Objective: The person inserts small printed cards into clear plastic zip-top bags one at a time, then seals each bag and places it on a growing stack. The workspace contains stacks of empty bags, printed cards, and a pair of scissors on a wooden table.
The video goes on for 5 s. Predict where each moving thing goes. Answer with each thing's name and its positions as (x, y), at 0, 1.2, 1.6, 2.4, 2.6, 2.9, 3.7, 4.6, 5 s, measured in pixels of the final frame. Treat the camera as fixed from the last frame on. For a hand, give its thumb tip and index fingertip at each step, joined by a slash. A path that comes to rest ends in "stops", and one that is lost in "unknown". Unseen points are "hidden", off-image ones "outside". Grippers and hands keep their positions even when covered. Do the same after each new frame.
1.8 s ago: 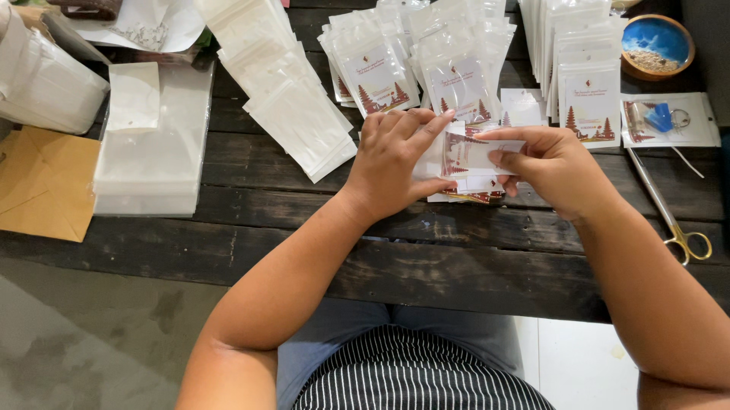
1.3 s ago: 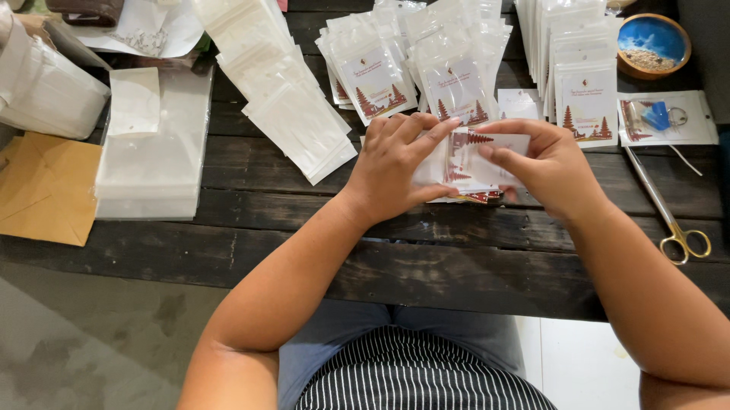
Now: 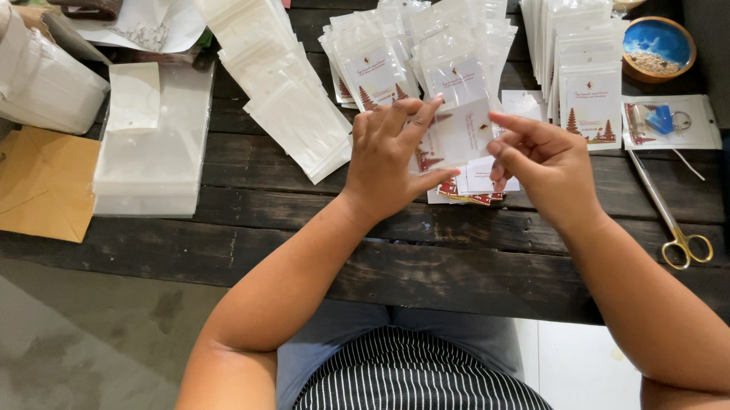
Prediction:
clear zip-top bag with white back: (427, 143) (420, 151) (425, 156) (425, 158) (425, 158) (428, 157) (384, 78) (376, 73) (376, 73)
printed card with red temple design: (453, 137) (420, 151) (417, 156) (415, 158) (415, 157) (418, 157) (382, 88) (374, 81) (374, 81)
clear zip-top bag with white back: (295, 122) (295, 122) (295, 122) (295, 122) (295, 122) (295, 122) (295, 122) (295, 122) (279, 114)
left hand: (460, 173)/(437, 100) (457, 189)/(453, 107) (467, 192)/(461, 113) (469, 191)/(466, 118) (467, 191)/(465, 118) (467, 200)/(465, 113) (347, 92)/(350, 79) (306, 97)/(245, 81) (277, 101)/(231, 76)
right hand: (491, 150)/(488, 119) (482, 170)/(471, 148) (488, 176)/(465, 155) (484, 182)/(474, 196) (483, 183)/(479, 199) (467, 174)/(459, 165) (507, 132)/(501, 119) (483, 151)/(513, 121) (491, 147)/(512, 124)

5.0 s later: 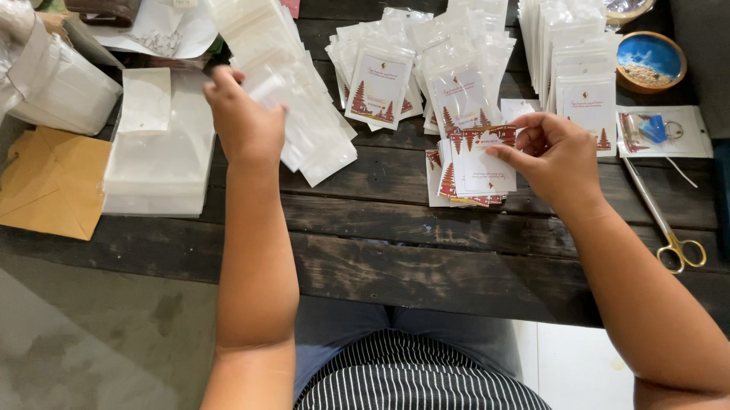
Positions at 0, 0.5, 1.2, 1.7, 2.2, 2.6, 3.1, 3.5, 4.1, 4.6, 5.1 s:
clear zip-top bag with white back: (289, 116) (284, 77) (463, 169) (461, 163) (462, 148) (475, 102) (459, 112) (464, 133) (456, 144) (463, 143) (440, 169)
left hand: (284, 106)/(241, 81) (263, 46)/(255, 57) (458, 177)/(450, 130) (454, 169)/(450, 136) (450, 161)/(456, 171) (443, 155)/(453, 148) (483, 180)/(468, 156) (475, 185)/(456, 172) (455, 175)/(439, 189) (489, 188)/(468, 134) (474, 197)/(470, 128)
right hand: (491, 152)/(511, 130) (485, 152)/(505, 127) (472, 171)/(475, 152) (481, 176)/(479, 151) (517, 188)/(496, 148) (505, 145)/(500, 144) (472, 168)/(489, 164) (467, 175)/(475, 179) (465, 178)/(475, 177) (494, 157)/(522, 161) (482, 167)/(470, 158)

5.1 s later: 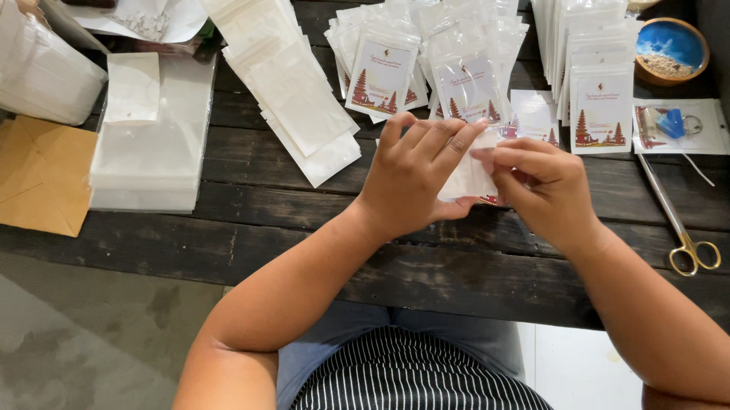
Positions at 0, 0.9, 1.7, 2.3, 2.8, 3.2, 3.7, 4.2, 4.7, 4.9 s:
clear zip-top bag with white back: (447, 167) (431, 143) (447, 170) (446, 176) (425, 138) (428, 145) stops
printed card with red temple design: (490, 163) (490, 163) (512, 147) (497, 142) (508, 112) (494, 133) (490, 138) (492, 127) (485, 141) (483, 144)
left hand: (481, 195)/(480, 122) (462, 162)/(447, 104) (472, 204)/(474, 133) (475, 199)/(471, 140) (457, 162)/(439, 94) (456, 173)/(450, 105) (458, 181)/(460, 109) (459, 176)/(455, 105) stops
right hand: (491, 164)/(478, 154) (490, 159)/(514, 144) (509, 147)/(498, 112) (481, 177)/(498, 135) (498, 148)/(529, 90) (493, 158)/(505, 111) (503, 164)/(498, 118) (492, 157)/(507, 109) (485, 165)/(497, 124) (487, 167)/(490, 128)

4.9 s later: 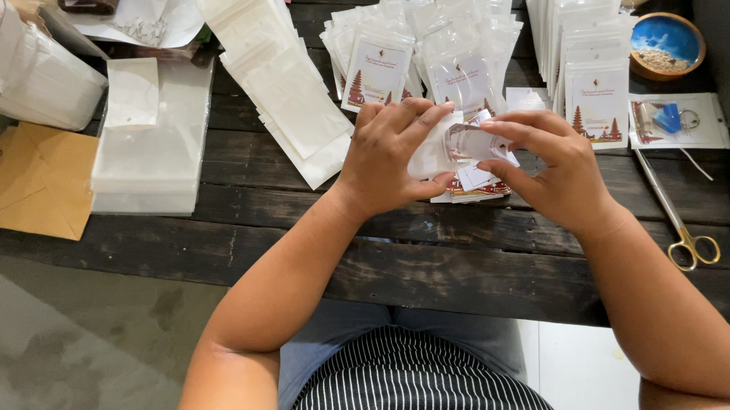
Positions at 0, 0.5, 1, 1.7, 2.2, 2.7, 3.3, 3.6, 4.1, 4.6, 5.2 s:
clear zip-top bag with white back: (424, 147) (427, 155) (423, 145) (422, 144) (434, 157) (437, 160) (407, 106) (365, 71) stops
printed card with red temple design: (479, 142) (470, 148) (476, 133) (458, 137) (431, 158) (428, 161) (401, 113) (366, 79) stops
clear zip-top bag with white back: (289, 96) (289, 96) (289, 96) (289, 96) (289, 96) (289, 96) (289, 96) (289, 96) (282, 95) (380, 103) (446, 152)
left hand: (456, 173)/(449, 106) (459, 179)/(461, 117) (459, 172)/(452, 103) (461, 171)/(452, 101) (471, 186)/(471, 117) (475, 185)/(475, 122) (383, 107)/(384, 72) (363, 94)/(343, 57) (304, 102)/(244, 75) (385, 106)/(413, 94) (472, 155)/(447, 164)
right hand: (483, 165)/(485, 126) (478, 179)/(476, 131) (512, 133)/(516, 109) (507, 137)/(499, 123) (488, 159)/(470, 151) (496, 157)/(513, 193) (509, 133)/(507, 117) (509, 131)/(507, 119) (507, 133)/(504, 128) (482, 153)/(489, 132) (483, 155)/(493, 155)

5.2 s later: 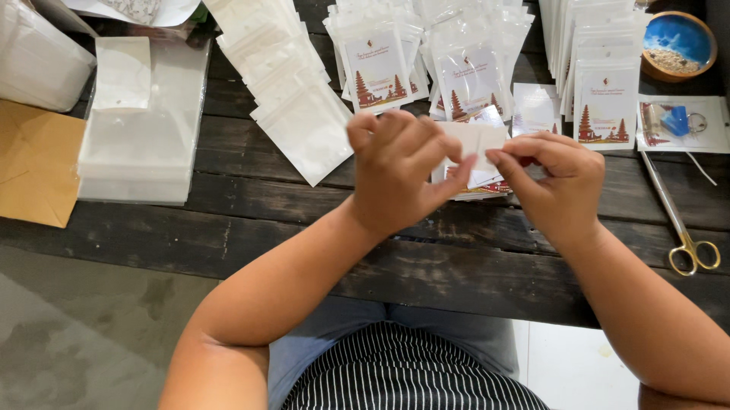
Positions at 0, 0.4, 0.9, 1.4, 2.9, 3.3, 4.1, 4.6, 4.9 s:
clear zip-top bag with white back: (456, 150) (468, 121) (472, 124) (463, 157) (451, 169) (445, 159) (419, 123) (417, 132) (422, 141)
printed card with red temple design: hidden hidden hidden hidden (508, 143) (493, 132) (511, 106) (485, 130) (480, 137)
left hand: (479, 153)/(453, 162) (487, 165)/(456, 165) (468, 167)/(449, 182) (491, 192)/(489, 119) (475, 208)/(480, 137) (475, 191)/(467, 123) (450, 153)/(435, 84) (453, 162)/(443, 94) (457, 170)/(451, 106)
right hand: (489, 152)/(498, 153) (476, 164)/(487, 166) (486, 160)/(502, 165) (490, 164)/(517, 165) (512, 128)/(512, 119) (488, 160)/(497, 131) (502, 140)/(538, 80) (493, 149)/(501, 121) (490, 152)/(494, 126)

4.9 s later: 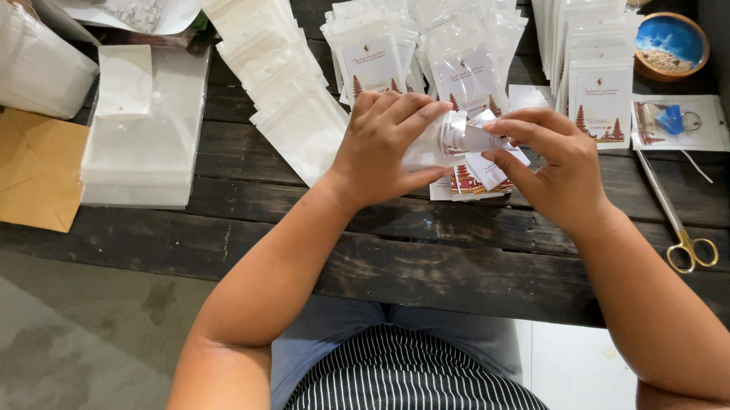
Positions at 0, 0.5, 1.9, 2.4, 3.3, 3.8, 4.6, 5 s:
clear zip-top bag with white back: (417, 141) (424, 144) (423, 143) (432, 150) (463, 120) (379, 48) stops
printed card with red temple design: (473, 136) (465, 142) (434, 142) (424, 150) (447, 124) (377, 60) stops
clear zip-top bag with white back: (300, 129) (300, 129) (300, 129) (300, 129) (300, 129) (300, 129) (291, 118) (343, 93)
left hand: (455, 171)/(448, 108) (462, 176)/(456, 115) (468, 179)/(458, 105) (475, 188)/(468, 112) (431, 124)/(424, 101) (362, 83)/(351, 67) (282, 117)/(228, 69) (352, 59)/(345, 69)
right hand: (486, 153)/(490, 127) (480, 161)/(480, 129) (498, 149)/(474, 135) (493, 164)/(464, 149) (505, 139)/(499, 130) (515, 129)/(510, 122) (511, 132)/(506, 128) (507, 134)/(501, 132)

